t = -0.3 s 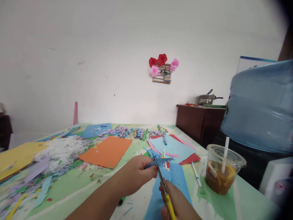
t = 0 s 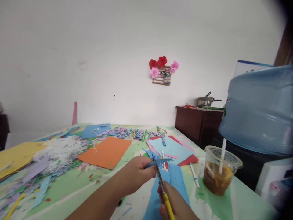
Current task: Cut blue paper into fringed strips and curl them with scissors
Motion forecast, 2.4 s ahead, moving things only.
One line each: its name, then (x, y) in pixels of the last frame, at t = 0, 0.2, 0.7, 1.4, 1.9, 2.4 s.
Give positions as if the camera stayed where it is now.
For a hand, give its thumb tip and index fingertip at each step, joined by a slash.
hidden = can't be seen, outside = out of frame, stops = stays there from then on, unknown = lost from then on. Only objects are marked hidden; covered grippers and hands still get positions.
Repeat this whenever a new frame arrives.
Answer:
fringed blue paper strip: (160, 161) (160, 161) (161, 162) (161, 163) (163, 164) (161, 168)
left hand: (156, 168)/(152, 176) (155, 168)/(152, 177) (155, 169)/(154, 177) (155, 171)/(153, 180) (153, 172)/(153, 182) (157, 175)/(157, 185)
right hand: (157, 205)/(154, 190) (157, 205)/(154, 190) (158, 204)/(155, 190) (159, 209)/(156, 184) (158, 211)/(158, 186) (157, 213)/(161, 197)

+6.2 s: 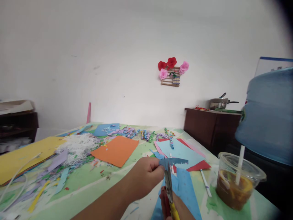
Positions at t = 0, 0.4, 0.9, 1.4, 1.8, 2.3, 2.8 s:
yellow and red handled scissors: hidden hidden hidden hidden (175, 202) (168, 209) hidden
fringed blue paper strip: (174, 161) (177, 165) (179, 166) (175, 161) (174, 175) (172, 182) (169, 180)
left hand: (161, 169)/(157, 178) (165, 172)/(162, 183) (166, 174)/(164, 184) (169, 168)/(168, 183) (171, 182)/(175, 199) (172, 183)/(171, 204) (182, 181)/(172, 204)

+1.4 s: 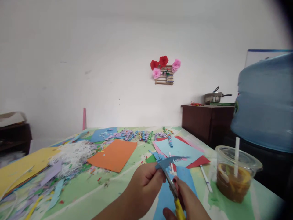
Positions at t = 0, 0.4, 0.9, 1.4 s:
yellow and red handled scissors: hidden (175, 202) (169, 210) hidden
fringed blue paper strip: (170, 160) (171, 175) (169, 183) (165, 181)
left hand: (165, 168)/(165, 185) (168, 183)/(172, 201) (168, 184)/(169, 206) (178, 181)/(169, 207)

